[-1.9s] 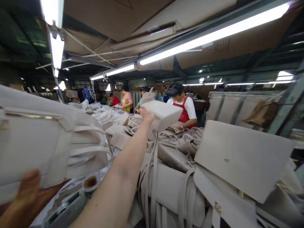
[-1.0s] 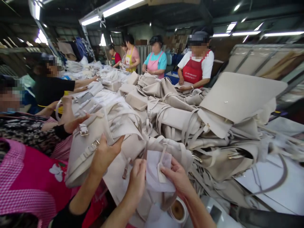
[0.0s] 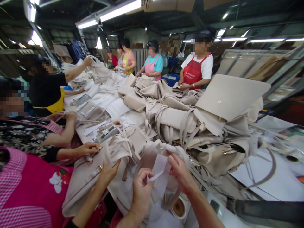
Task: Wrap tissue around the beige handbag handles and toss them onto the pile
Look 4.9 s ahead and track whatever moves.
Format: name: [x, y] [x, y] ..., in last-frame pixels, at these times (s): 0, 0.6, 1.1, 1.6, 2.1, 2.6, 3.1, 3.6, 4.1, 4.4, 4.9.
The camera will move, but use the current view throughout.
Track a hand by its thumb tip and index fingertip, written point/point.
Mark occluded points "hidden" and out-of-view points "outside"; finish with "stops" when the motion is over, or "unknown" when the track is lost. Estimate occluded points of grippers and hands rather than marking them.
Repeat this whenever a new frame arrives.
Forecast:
beige handbag with gold clasp: [161, 166] [165, 165] [164, 165] [167, 160] [170, 160] [168, 164] [164, 166] [165, 163] [167, 161] [164, 162] [164, 161]
white tissue sheet: [161, 172] [163, 173] [170, 173] [169, 166] [172, 162] [162, 171] [156, 174] [159, 162] [160, 174] [156, 170] [158, 167]
left hand: [154, 179]/[154, 179] [158, 171]/[157, 168] [171, 167]/[170, 168] [168, 160]/[168, 158] [169, 148]/[170, 151] [165, 160]/[163, 162] [159, 161]/[156, 162] [160, 163]/[160, 164] [164, 165]/[161, 161] [160, 162]/[159, 159] [163, 160]/[160, 158]
right hand: [166, 157]/[163, 150] [162, 162]/[162, 148] [168, 184]/[169, 176] [175, 179]/[172, 174] [177, 182]/[171, 172] [168, 180]/[162, 177] [160, 160]/[160, 164] [161, 161]/[163, 165] [163, 158]/[161, 161] [187, 188]/[183, 193] outside

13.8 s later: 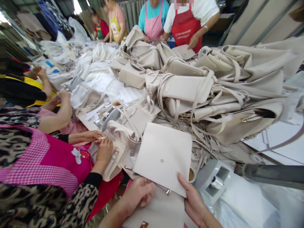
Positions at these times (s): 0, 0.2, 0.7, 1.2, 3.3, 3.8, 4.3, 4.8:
beige handbag with gold clasp: [161, 174] [159, 177] [160, 172] [164, 166] [171, 166] [167, 165] [158, 190] [164, 196]
left hand: [154, 186]/[151, 194] [155, 176]/[155, 182] [157, 164]/[152, 157] [165, 167]/[159, 157] [153, 167]/[148, 154] [199, 189]/[200, 202] [185, 182]/[183, 195] [179, 178]/[178, 193]
right hand: [177, 172]/[168, 172] [175, 175]/[167, 176] [175, 182]/[176, 192] [171, 164]/[167, 162] [168, 147]/[170, 144] [183, 155]/[178, 167] [174, 171]/[176, 193] [190, 179]/[180, 172]

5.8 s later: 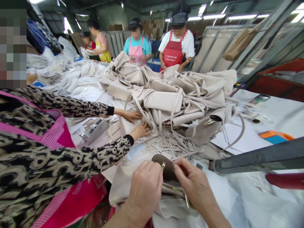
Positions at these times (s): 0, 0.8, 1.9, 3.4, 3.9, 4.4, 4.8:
beige handbag with gold clasp: [154, 193] [152, 190] [155, 192] [168, 191] [167, 190] [169, 180] [173, 183]
left hand: [157, 167]/[160, 179] [160, 167]/[162, 177] [159, 164]/[162, 174] [159, 157]/[161, 165] [151, 144]/[153, 150] [156, 160]/[157, 140] [168, 158]/[163, 146]
right hand: [172, 164]/[172, 173] [168, 166]/[170, 177] [168, 164]/[169, 174] [220, 160]/[218, 161] unknown

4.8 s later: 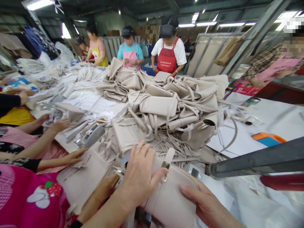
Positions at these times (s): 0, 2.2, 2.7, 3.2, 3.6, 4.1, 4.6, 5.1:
beige handbag with gold clasp: [167, 193] [167, 226] [167, 226] [168, 225] outside [172, 227] outside [173, 227]
left hand: [163, 167]/[158, 154] [166, 206]/[169, 212] [180, 218]/[169, 219] outside/[170, 224] outside outside unknown
right hand: [181, 184]/[169, 168] outside/[179, 214] unknown

